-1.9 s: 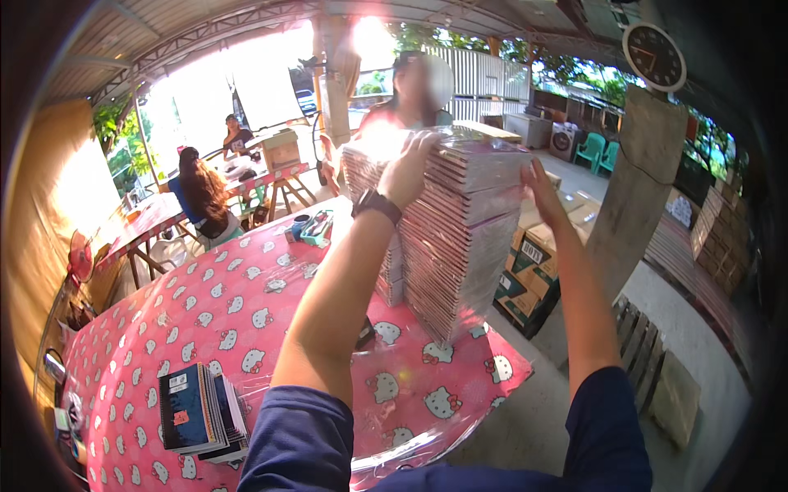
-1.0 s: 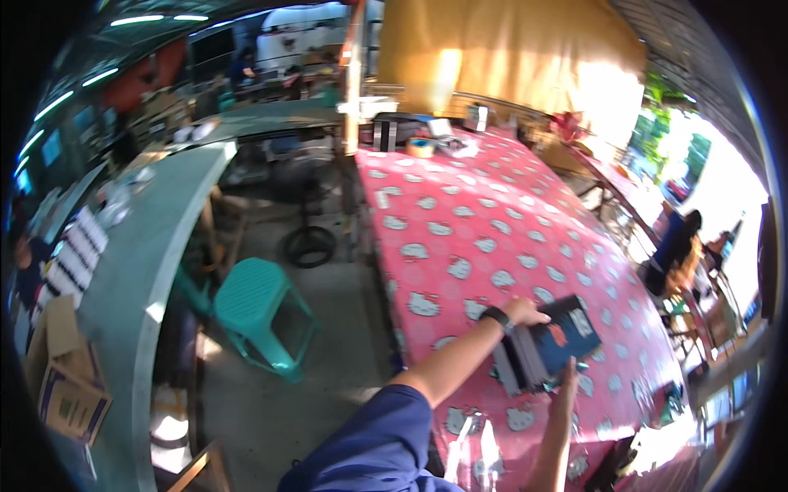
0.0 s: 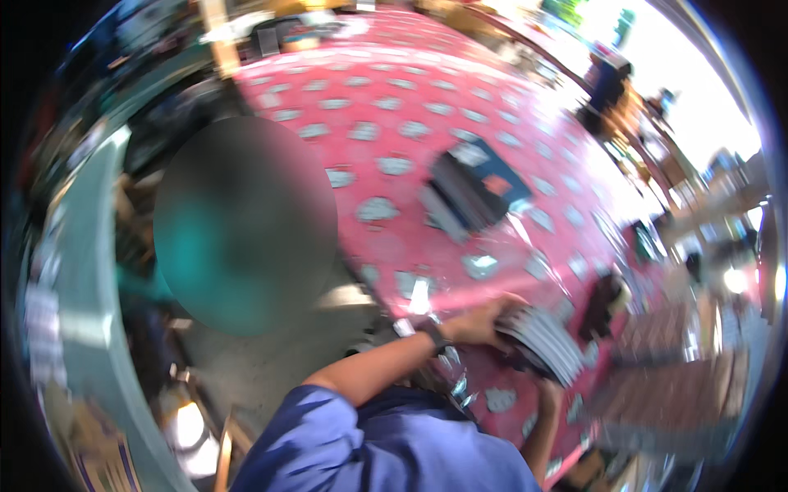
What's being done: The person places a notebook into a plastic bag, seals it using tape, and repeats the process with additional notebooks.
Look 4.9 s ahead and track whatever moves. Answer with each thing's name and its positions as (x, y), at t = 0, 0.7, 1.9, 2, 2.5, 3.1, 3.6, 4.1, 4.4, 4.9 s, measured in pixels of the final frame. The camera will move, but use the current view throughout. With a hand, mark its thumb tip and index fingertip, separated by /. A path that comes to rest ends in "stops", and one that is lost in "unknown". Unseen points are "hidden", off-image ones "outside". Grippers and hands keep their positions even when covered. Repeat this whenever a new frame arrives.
bundle of spiral notebooks with dark blue cover: (537, 343) (538, 354) (536, 341) (532, 339) (518, 338) (518, 331) (521, 333) (518, 330) (519, 334) (522, 335)
clear plastic wrapping sheet: hidden (522, 377) (498, 348) (495, 346) (505, 351) (507, 339) stops
left hand: (509, 354)/(526, 303) (519, 343)/(524, 327) (522, 320)/(513, 323) (517, 317)/(508, 320) (511, 308)/(503, 287) (521, 301)/(509, 278) (505, 338)/(508, 282) (499, 330)/(505, 297) (501, 335)/(497, 292) (505, 307)/(500, 306)
right hand: (526, 371)/(538, 354) (521, 382)/(534, 367) (555, 403)/(558, 403) (554, 401)/(557, 400) (565, 393)/(570, 393) (513, 375)/(525, 362) (525, 341)/(536, 335) (523, 352)/(533, 353) (515, 351)/(542, 357) (502, 343)/(531, 330)

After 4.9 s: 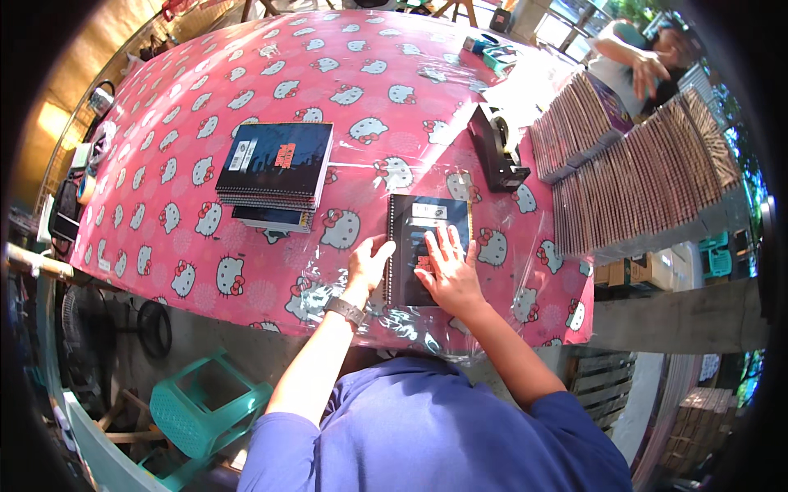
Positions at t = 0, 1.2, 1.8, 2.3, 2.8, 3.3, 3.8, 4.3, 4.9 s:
left hand: (390, 240)/(389, 239) (403, 268)/(409, 249) (406, 186)/(403, 166) (387, 268)/(392, 253) (403, 264)/(403, 232) (381, 263)/(385, 237) (397, 275)/(406, 233) (425, 276)/(428, 233) unknown
right hand: (418, 272)/(432, 236) (414, 248)/(418, 241) (425, 243)/(429, 252) (425, 243)/(425, 248) (425, 269)/(419, 265) (423, 260)/(418, 258) (424, 299)/(426, 227) (418, 323)/(415, 306) (510, 155)/(519, 150)

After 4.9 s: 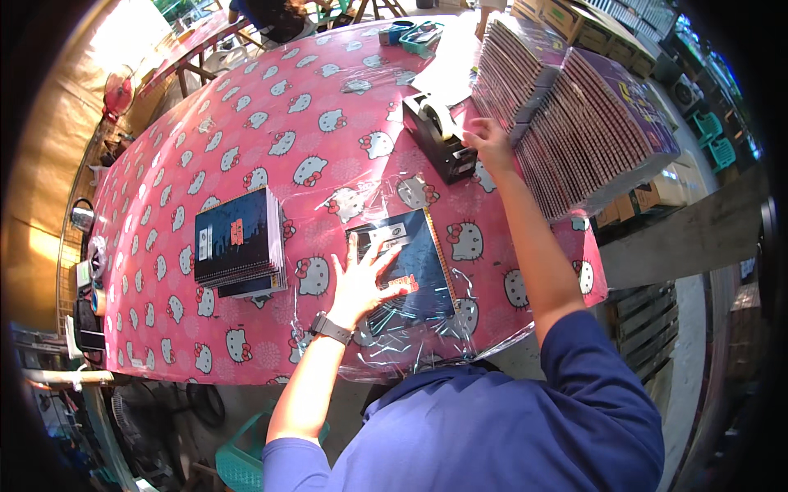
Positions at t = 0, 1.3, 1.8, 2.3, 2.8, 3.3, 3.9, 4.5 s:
bundle of spiral notebooks with dark blue cover: hidden (408, 237) (394, 237) (390, 253) (389, 261) (401, 255) (393, 258) (399, 253)
clear plastic wrapping sheet: hidden (412, 240) (397, 218) (383, 225) (387, 252) (397, 240) (385, 243) (394, 236)
right hand: (465, 137)/(474, 127) (445, 251)/(453, 195) (428, 270)/(439, 203) (446, 275)/(414, 249) (451, 311)/(398, 277) (463, 139)/(471, 144) (394, 206)/(411, 210) (424, 217)/(422, 197)

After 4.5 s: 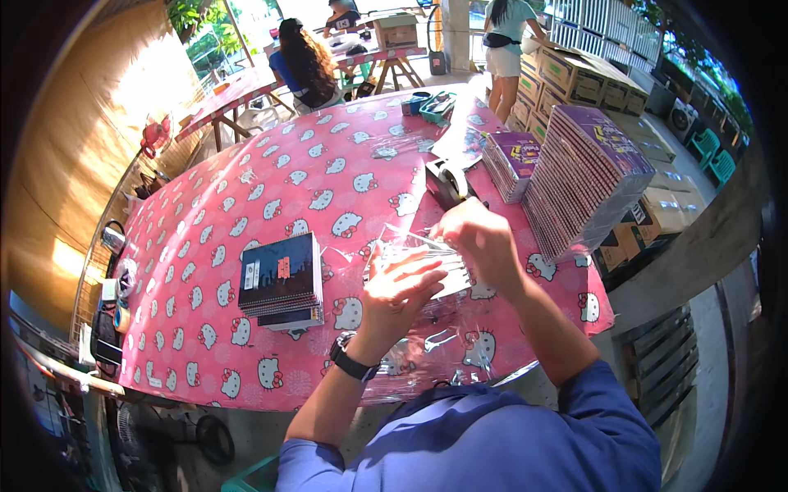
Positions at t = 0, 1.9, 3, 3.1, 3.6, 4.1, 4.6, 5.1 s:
bundle of spiral notebooks with dark blue cover: (421, 276) (415, 288) (422, 286) (414, 286) (436, 264) (411, 299) (411, 299) (418, 294)
clear plastic wrapping sheet: (416, 264) (416, 286) (422, 284) (414, 284) (440, 243) (412, 277) (415, 270) (421, 291)
left hand: (431, 294)/(431, 272) (447, 322)/(434, 290) (444, 323)/(437, 270) (430, 307)/(430, 254) (391, 308)/(372, 263) (360, 254)/(356, 227) (392, 201)/(395, 191) (413, 330)/(406, 328)
right hand: (438, 249)/(436, 235) (473, 199)/(482, 206) (434, 273)/(435, 270) (446, 253)/(450, 253) (484, 267)/(466, 249) (446, 241)/(442, 217) (480, 280)/(477, 277) (448, 317)/(432, 290)

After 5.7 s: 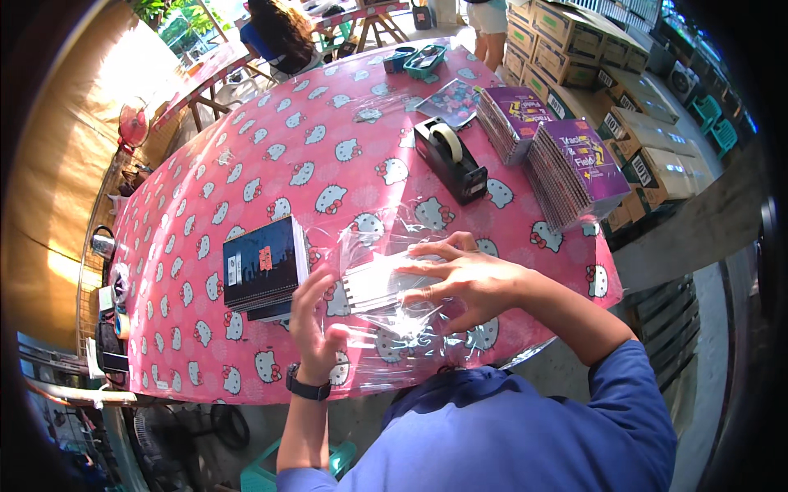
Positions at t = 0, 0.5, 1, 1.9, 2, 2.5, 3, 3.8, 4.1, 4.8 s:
bundle of spiral notebooks with dark blue cover: (394, 290) (391, 289) (408, 281) (406, 284) (406, 281) (406, 282) (409, 290) stops
clear plastic wrapping sheet: (395, 288) (391, 284) (408, 271) (406, 270) (406, 267) (407, 265) (418, 275) (397, 259) (400, 262) (402, 264)
left hand: (360, 340)/(343, 282) (401, 355)/(397, 294) (401, 352)/(397, 295) (401, 347)/(416, 291) (405, 345)/(420, 287) (403, 340)/(417, 285) (381, 276)/(364, 250) (367, 232)/(362, 223) (382, 248)/(365, 239) (370, 242)/(362, 245)
right hand: (450, 328)/(406, 304) (438, 289)/(401, 272) (463, 163)/(474, 168) (415, 270)/(435, 253) (415, 271)/(438, 256) (419, 280)/(439, 258) (423, 231)/(423, 219) (408, 242)/(405, 227) (410, 234)/(410, 233) (402, 232)/(398, 227)

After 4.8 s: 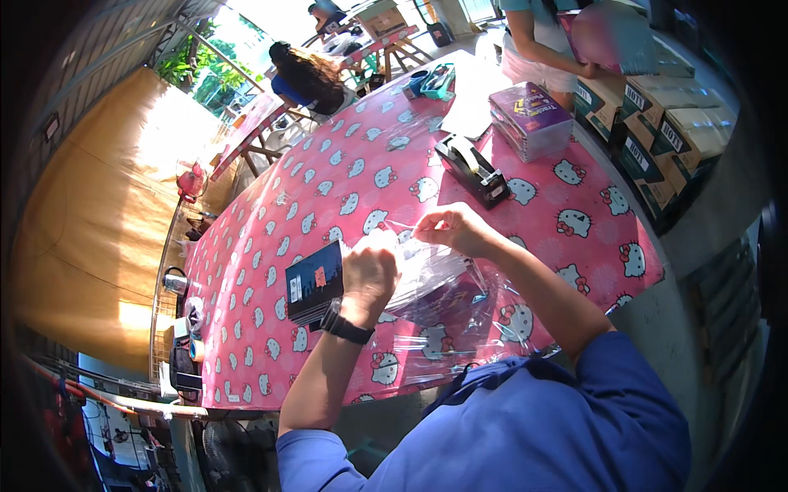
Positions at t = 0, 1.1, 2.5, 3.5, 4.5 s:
clear plastic wrapping sheet: (424, 266) (423, 267) (413, 273) (420, 282) (428, 279)
left hand: (394, 250)/(387, 254) (412, 244)/(405, 205) (404, 278)/(404, 259) (421, 298)/(420, 289) (439, 313)/(436, 308)
right hand: (419, 239)/(417, 235) (434, 211)/(420, 195) (428, 264)/(420, 252) (456, 292)/(439, 266) (454, 305)/(457, 303)

